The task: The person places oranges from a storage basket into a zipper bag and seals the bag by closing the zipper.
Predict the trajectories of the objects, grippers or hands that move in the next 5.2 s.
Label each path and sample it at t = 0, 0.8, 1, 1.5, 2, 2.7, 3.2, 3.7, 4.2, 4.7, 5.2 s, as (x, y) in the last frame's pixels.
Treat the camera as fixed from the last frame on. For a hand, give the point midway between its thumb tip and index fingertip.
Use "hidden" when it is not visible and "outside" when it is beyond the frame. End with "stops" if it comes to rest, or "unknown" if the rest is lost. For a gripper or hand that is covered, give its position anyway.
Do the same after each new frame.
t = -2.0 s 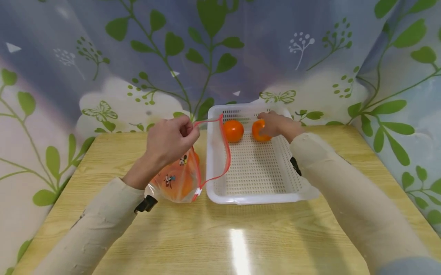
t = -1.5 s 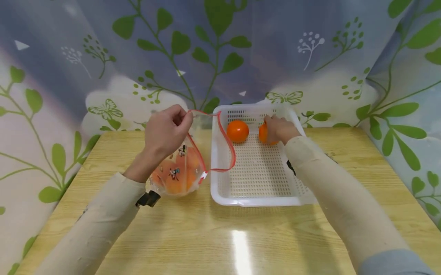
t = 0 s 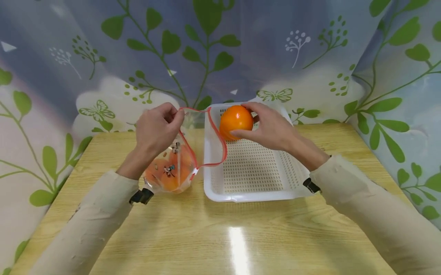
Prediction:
orange: (236, 122) (204, 143) (202, 145) (203, 144) (203, 142) (191, 151) stops
orange: (227, 135) (227, 135) (227, 135) (227, 135) (227, 135) (227, 135) (227, 135) (227, 135) (221, 127) stops
left hand: (181, 119) (177, 118) (176, 118) (178, 120) (179, 119) (171, 116) (174, 118) (176, 120) (178, 122) stops
right hand: (234, 122) (204, 144) (202, 144) (202, 142) (202, 140) (219, 130) (240, 122) (239, 128) (230, 129) stops

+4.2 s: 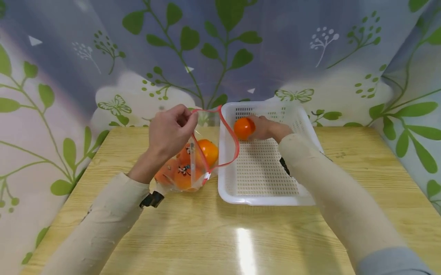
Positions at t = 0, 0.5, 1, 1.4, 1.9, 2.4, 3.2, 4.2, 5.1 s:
orange: (244, 128) (240, 127) (242, 127) (242, 128) (246, 118) (244, 120) (228, 148) (218, 172) (221, 163)
right hand: (245, 129) (242, 128) (244, 128) (244, 128) (246, 118) (240, 121) (223, 143) (220, 156) (228, 177)

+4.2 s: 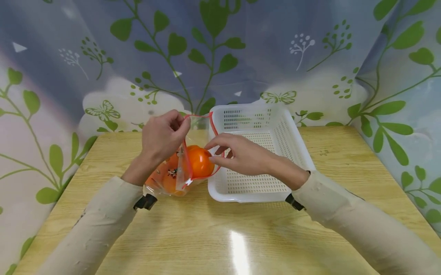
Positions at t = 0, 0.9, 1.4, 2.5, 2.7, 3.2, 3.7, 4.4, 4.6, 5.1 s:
clear Mickey zipper bag with red seal: (177, 162) (179, 159) (177, 159) (178, 160) (178, 160) (177, 159) (175, 158) (174, 155) stops
orange: (199, 162) (202, 158) (202, 157) (200, 158) (200, 158) (201, 156) (210, 142) (207, 130) (206, 127) (203, 121)
left hand: (187, 126) (179, 119) (179, 120) (182, 121) (182, 121) (177, 119) (167, 115) (163, 111) (161, 110) (159, 108)
right hand: (209, 155) (216, 175) (223, 176) (198, 187) (192, 186) (192, 180) (204, 166) (207, 155) (206, 151) (206, 142)

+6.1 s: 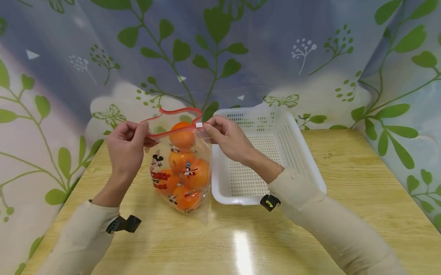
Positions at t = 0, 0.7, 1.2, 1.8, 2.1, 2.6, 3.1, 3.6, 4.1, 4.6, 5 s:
orange: (183, 135) (183, 138) (186, 138) (183, 140) (179, 142) (174, 143) (170, 145) (162, 150) (156, 152) stops
left hand: (151, 128) (164, 117) (206, 129) (202, 133) (201, 132) (196, 131) (188, 127) (180, 129) (173, 127) (157, 127) (142, 128)
right hand: (205, 130) (207, 132) (208, 133) (206, 135) (208, 136) (213, 136) (220, 134) (216, 129) (212, 128) (218, 129) (223, 128)

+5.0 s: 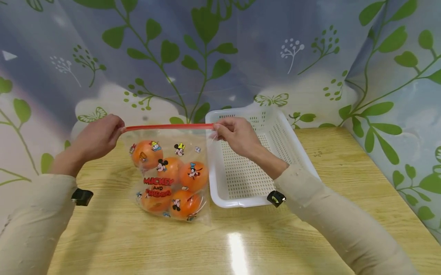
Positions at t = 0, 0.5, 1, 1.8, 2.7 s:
orange: (147, 154) (145, 156) (140, 160) stops
left hand: (130, 130) (126, 131) (119, 134) (117, 134) (122, 133)
right hand: (214, 129) (214, 129) (209, 126) (205, 127) (203, 129)

